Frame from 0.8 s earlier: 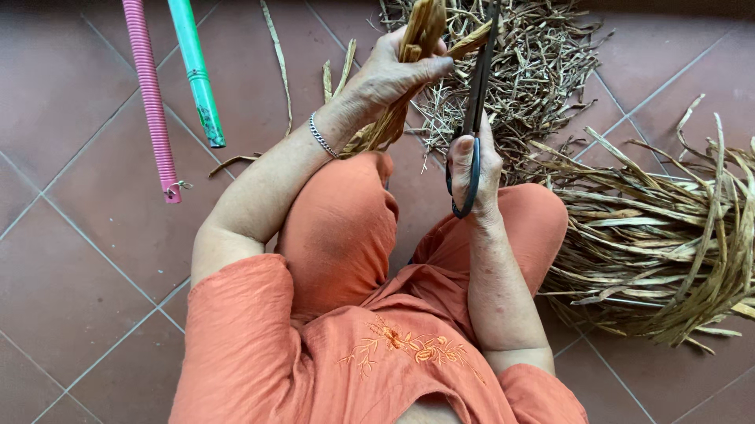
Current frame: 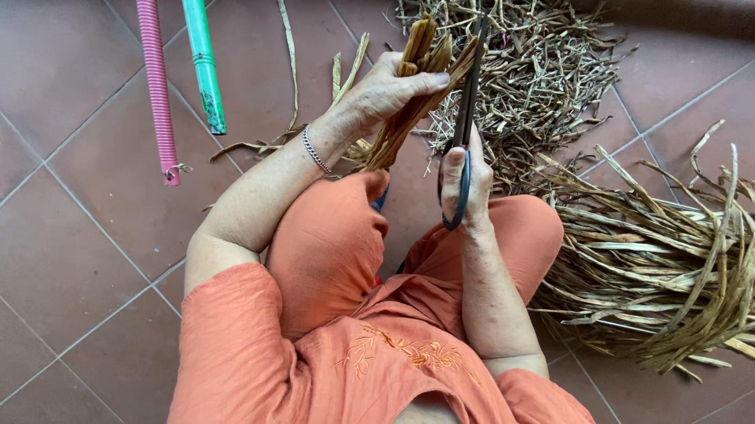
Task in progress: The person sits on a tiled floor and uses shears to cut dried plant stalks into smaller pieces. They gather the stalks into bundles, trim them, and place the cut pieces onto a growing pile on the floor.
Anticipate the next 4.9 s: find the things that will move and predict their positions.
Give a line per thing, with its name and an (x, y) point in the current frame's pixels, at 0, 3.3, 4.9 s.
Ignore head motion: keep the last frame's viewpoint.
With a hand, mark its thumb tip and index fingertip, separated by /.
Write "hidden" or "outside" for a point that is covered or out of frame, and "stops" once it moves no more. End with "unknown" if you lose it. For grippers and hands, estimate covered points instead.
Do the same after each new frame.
black-handled shears: (462, 132) hidden (362, 136)
bundle of dried stalks: (399, 100) hidden (312, 136)

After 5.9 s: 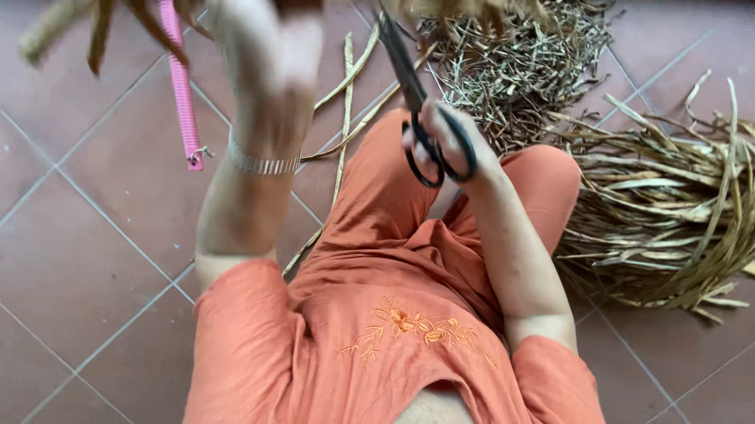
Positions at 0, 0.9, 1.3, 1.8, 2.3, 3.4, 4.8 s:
black-handled shears: (419, 108) (521, 129) (534, 91) (573, 161) (563, 128) (576, 138) (618, 139)
bundle of dried stalks: (295, 9) (480, 137) (485, 102) (459, 68) (466, 60) (463, 76) (445, 71)
left hand: outside (436, 238)/(438, 173) (505, 114)/(509, 102) (498, 39)/(495, 64) (497, 47)/(502, 54) (501, 64)/(498, 78) (488, 56)/(488, 67)
right hand: (438, 105)/(414, 123) (506, 136)/(519, 112) (528, 119)/(562, 89) (582, 174)/(557, 149) (599, 139)/(536, 130) (601, 150)/(551, 141) (642, 159)/(585, 139)

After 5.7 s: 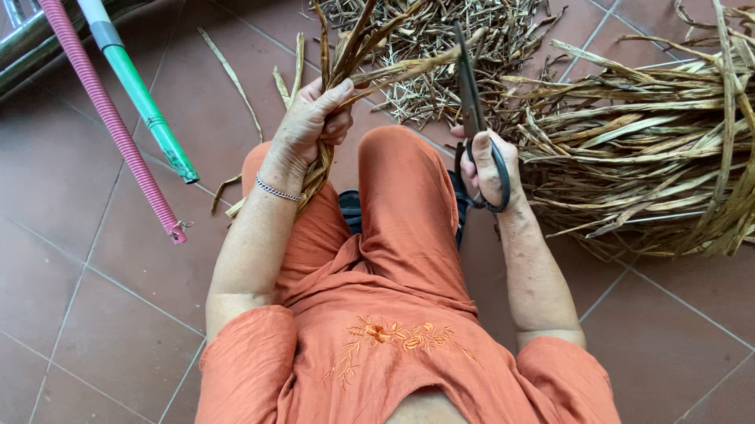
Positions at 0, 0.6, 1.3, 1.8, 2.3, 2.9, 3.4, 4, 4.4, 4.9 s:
black-handled shears: (475, 124) (468, 123) (496, 77) (484, 1) outside outside outside outside outside (377, 26)
bundle of dried stalks: (333, 100) (328, 98) (249, 152) (204, 182) (280, 159) (264, 145) (264, 160) (242, 159) (233, 159) (238, 155)
single dried stalk: hidden hidden hidden (325, 101) (325, 101) (325, 101) (325, 101) (325, 101) (325, 101) (279, 92)
right hand: (486, 134)/(456, 132) (491, 136)/(452, 120) (509, 67)/(474, 82) outside outside/(388, 4) outside/(409, 9) outside/(413, 9) (384, 1)/(403, 15) (377, 4)/(399, 19) (369, 33)/(374, 39)

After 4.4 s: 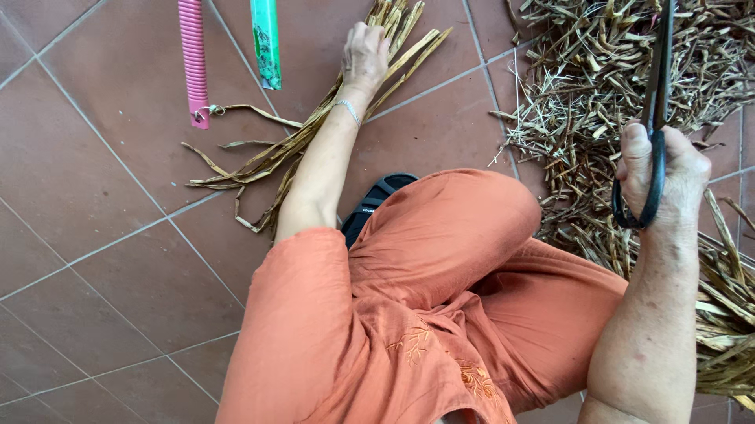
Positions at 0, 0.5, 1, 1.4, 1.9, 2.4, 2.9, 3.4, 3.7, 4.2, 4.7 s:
black-handled shears: (654, 127) (599, 132) (561, 153) (619, 161) (648, 162) (628, 153) (558, 151) (563, 153) (614, 149) (599, 146) (570, 142)
single dried stalk: (401, 77) (423, 72) (502, 159) (488, 166) (453, 149) stops
single dried stalk: hidden hidden hidden hidden hidden (389, 74) (511, 140) (529, 154) (439, 106) (418, 87) (423, 100)
left hand: (399, 32)/(389, 26) (442, 59)/(435, 55) (500, 134)/(503, 119) (489, 130)/(489, 118) (394, 73)/(399, 58) (401, 38)/(393, 27) (499, 113)/(496, 111) (514, 127)/(511, 124) (447, 76)/(438, 77) (421, 67)/(413, 65) (429, 72)/(428, 70)
right hand: (629, 129)/(625, 146) (588, 136)/(578, 134) (560, 160)/(538, 153) (619, 162)/(588, 165) (668, 164)/(618, 164) (628, 151)/(597, 156) (553, 158)/(553, 140) (558, 154)/(549, 164) (618, 148)/(582, 152) (597, 148)/(572, 151) (567, 147)/(552, 147)

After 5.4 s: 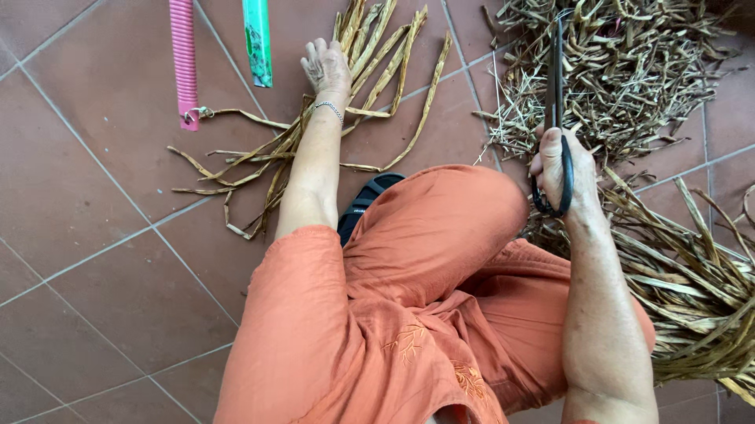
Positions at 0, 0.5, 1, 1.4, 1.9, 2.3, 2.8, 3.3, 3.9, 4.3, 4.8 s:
black-handled shears: (554, 127) (512, 127) (510, 115) (519, 113) (527, 111) (522, 106) (568, 108) (668, 200) (732, 330) outside (718, 388)
bundle of dried stalks: (319, 104) (319, 104) (319, 104) (319, 104) (319, 104) (319, 104) (319, 104) (319, 104) (348, 118) (383, 119) (365, 121)
thick bundle of long dried stalks: (722, 342) (722, 342) (722, 342) (722, 342) (722, 342) (722, 342) (722, 342) (722, 342) (722, 342) (722, 342) (683, 369)
single thick dried stalk: (334, 59) (393, 93) (450, 102) (469, 117) (475, 116) (471, 112) (374, 83) (375, 93) stops
left hand: (346, 45)/(339, 40) (408, 83)/(413, 76) (451, 109)/(454, 100) (467, 114)/(476, 114) (476, 110)/(483, 111) (472, 111)/(479, 110) (381, 51)/(385, 52) (398, 81)/(336, 32) (360, 112)/(342, 72) (386, 103)/(379, 61) (531, 178)/(545, 157)
right hand: (549, 129)/(538, 135) (506, 137)/(510, 128) (505, 123)/(506, 112) (519, 123)/(507, 139) (519, 115)/(511, 126) (522, 109)/(503, 121) (579, 96)/(545, 116) (701, 202)/(635, 192) outside/(737, 289) (739, 387)/outside (711, 372)/outside

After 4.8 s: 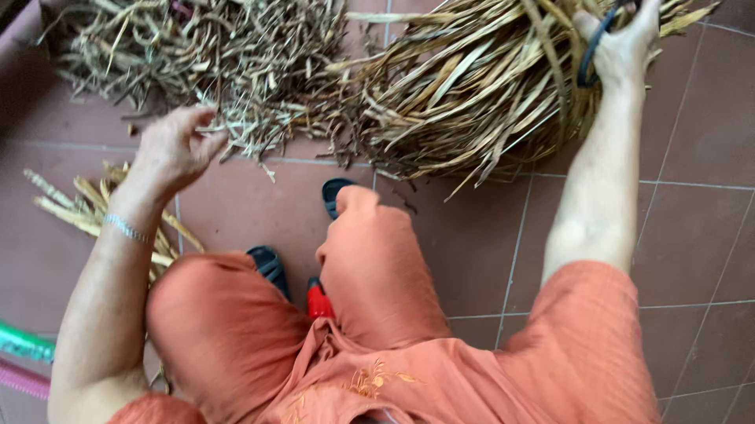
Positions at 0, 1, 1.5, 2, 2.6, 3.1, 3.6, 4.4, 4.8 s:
black-handled shears: (604, 29) (533, 45) (231, 106) (227, 86) (256, 97) (228, 117) (165, 152) (138, 155) (140, 147)
thick bundle of long dried stalks: (572, 53) (497, 52) (224, 125) (120, 151) (204, 235) (201, 179) stops
left hand: (223, 137)/(210, 113) (265, 142)/(232, 82) (186, 178)/(135, 100) unknown
right hand: (580, 28)/outside (495, 75)/(511, 18) (247, 164)/(212, 113) (168, 97)/(162, 54) (248, 116)/(254, 105) (220, 145)/(229, 130) (213, 300)/(210, 258) (194, 298)/(188, 261) (198, 299)/(191, 264)

